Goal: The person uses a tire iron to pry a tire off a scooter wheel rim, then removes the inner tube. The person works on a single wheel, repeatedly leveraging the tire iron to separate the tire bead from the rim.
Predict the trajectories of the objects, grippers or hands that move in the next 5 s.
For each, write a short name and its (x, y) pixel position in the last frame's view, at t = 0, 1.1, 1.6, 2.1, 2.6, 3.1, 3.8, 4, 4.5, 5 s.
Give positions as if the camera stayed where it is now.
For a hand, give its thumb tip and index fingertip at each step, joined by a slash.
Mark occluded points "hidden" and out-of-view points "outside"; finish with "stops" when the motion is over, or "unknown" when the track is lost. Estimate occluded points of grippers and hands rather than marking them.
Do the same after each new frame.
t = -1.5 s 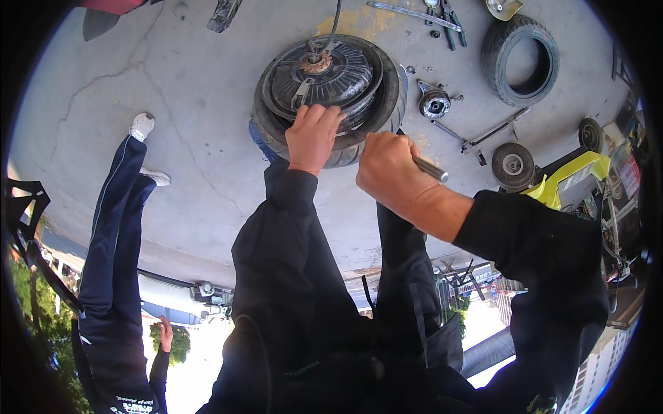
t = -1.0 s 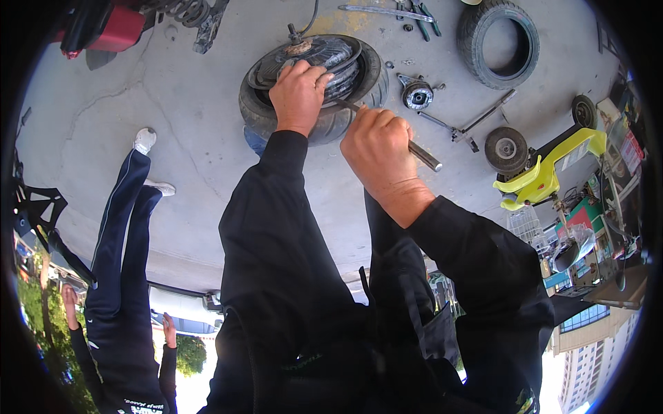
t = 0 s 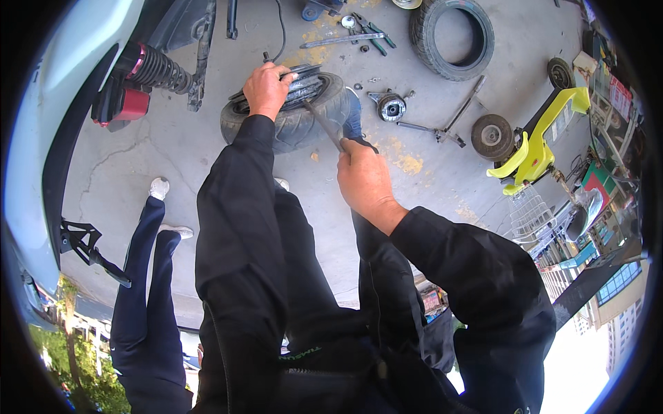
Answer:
worn black scooter tire: (292, 119) (300, 113) (298, 111) (302, 111) (296, 114) (307, 117) (313, 112) (310, 115) (305, 115) (294, 114)
black wheel rim with hub motor: (288, 87) (291, 72) (292, 70) (294, 70) (296, 72) (300, 77) (308, 79) (310, 75) (300, 79) (285, 77)
steel tire iron: (334, 135) (325, 133) (312, 131) (313, 129) (320, 131) (314, 134) (303, 156) (300, 165) (295, 154) (308, 131)
flat steel tire iron: (342, 39) (342, 39) (342, 39) (342, 39) (342, 39) (342, 39) (347, 40) (335, 35) (340, 33) (295, 154)
left hand: (291, 76)/(285, 73) (287, 89)/(263, 57) (288, 93)/(263, 57) (287, 88)/(265, 53) (285, 91)/(271, 53) (288, 90)/(276, 63) (329, 50)/(324, 39) (322, 45)/(319, 32) (331, 43)/(327, 34) (295, 176)/(309, 144)
right hand: (340, 155)/(341, 154) (328, 167)/(332, 147) (319, 165)/(326, 143) (317, 161)/(324, 141) (325, 161)/(331, 142) (322, 171)/(327, 150) (308, 182)/(314, 159) (305, 188)/(311, 164) (306, 187)/(312, 164) (315, 164)/(320, 144)

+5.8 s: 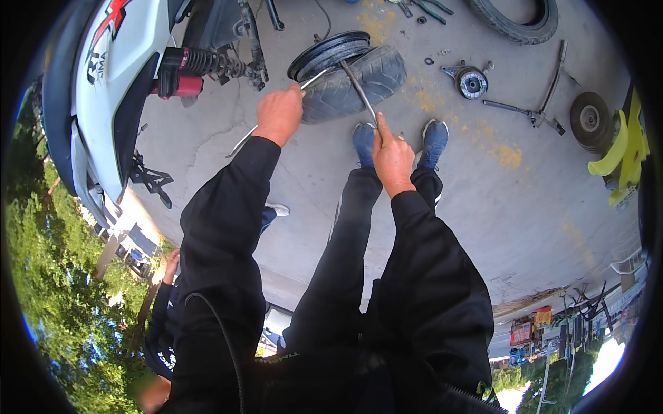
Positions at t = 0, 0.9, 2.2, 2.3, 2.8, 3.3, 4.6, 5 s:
worn black scooter tire: (350, 88) (353, 86) (325, 112) (319, 114) (322, 113) (324, 103) (324, 93) (311, 98)
black wheel rim with hub motor: (327, 56) (324, 57) (334, 79) (332, 79) (336, 79) (330, 73) stops
steel tire iron: (366, 101) (363, 105) (391, 78) (383, 64) (378, 98) (370, 116) (407, 72) (367, 50)
flat steel tire iron: (282, 110) (305, 86) (322, 129) (322, 129) (328, 138) (321, 125) (311, 119) (312, 121)
left hand: (300, 95)/(293, 97) (313, 91)/(305, 100) (327, 118)/(323, 129) (328, 116)/(324, 124) (336, 118)/(330, 122) (326, 103)/(322, 107) (323, 93)/(317, 98) (324, 93)/(319, 98)
right hand: (376, 133)/(379, 114) (373, 136)/(376, 116) (390, 84)/(394, 81) (389, 67)/(393, 64) (382, 106)/(388, 108) (372, 137)/(380, 132) (419, 76)/(419, 77) (367, 44)/(376, 46)

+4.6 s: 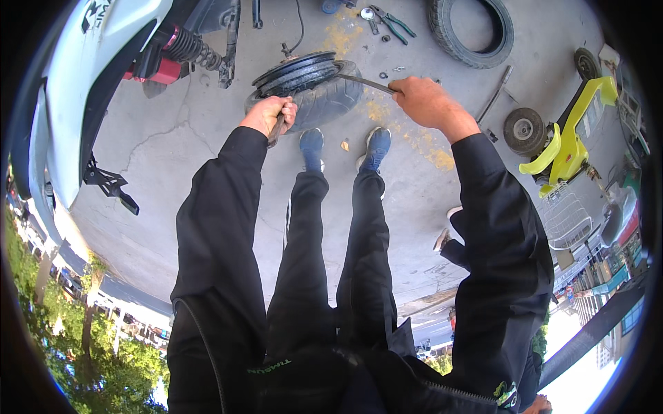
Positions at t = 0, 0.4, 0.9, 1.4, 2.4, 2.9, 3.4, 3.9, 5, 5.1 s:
worn black scooter tire: (313, 98) (303, 101) (308, 94) (311, 97) (327, 90) (296, 115) (296, 115) (296, 115) (245, 164) (235, 188)
black wheel rim with hub motor: (296, 72) (296, 75) (297, 63) (299, 71) (300, 58) stops
steel tire iron: (385, 89) (359, 65) (350, 90) (345, 105) (343, 93) (347, 110) (401, 96) (360, 115) (350, 166) (345, 173)
flat steel tire iron: (279, 121) (276, 123) (285, 108) (286, 110) (288, 95) (273, 101) (274, 184) (302, 204) (289, 212) (289, 212)
left hand: (292, 96)/(289, 101) (294, 96)/(290, 101) (299, 86)/(297, 83) (300, 90)/(297, 94) (297, 77)/(292, 84) (273, 105)/(269, 112) (276, 195)/(270, 199) (298, 198)/(301, 201) (257, 174)/(243, 154) (237, 189)/(228, 167)
right hand: (397, 94)/(393, 93) (362, 61)/(366, 63) (349, 105)/(353, 106) (344, 129)/(350, 117) (342, 129)/(349, 101) (344, 130)/(352, 127) (400, 139)/(394, 143) (366, 140)/(371, 145) (352, 182)/(353, 187) (348, 190)/(349, 195)

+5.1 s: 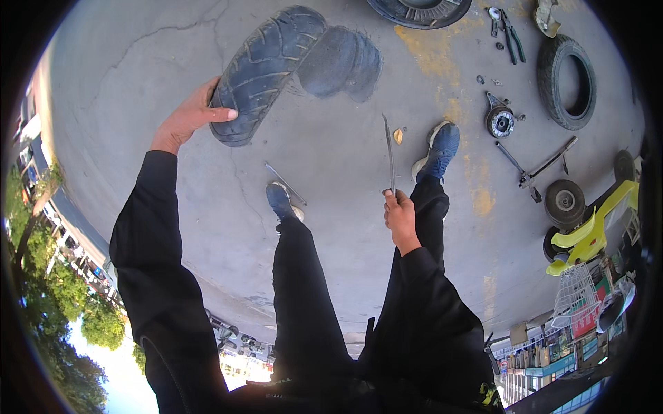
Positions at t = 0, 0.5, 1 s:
worn black scooter tire: (265, 75) (271, 132) (226, 151)
steel tire iron: (392, 166) (401, 173) (469, 207)
left hand: (241, 113)/(241, 81) (263, 172)/(234, 134) (239, 160)/(198, 139)
right hand: (387, 191)/(384, 197) (394, 201)/(389, 208) (460, 238)/(454, 240)

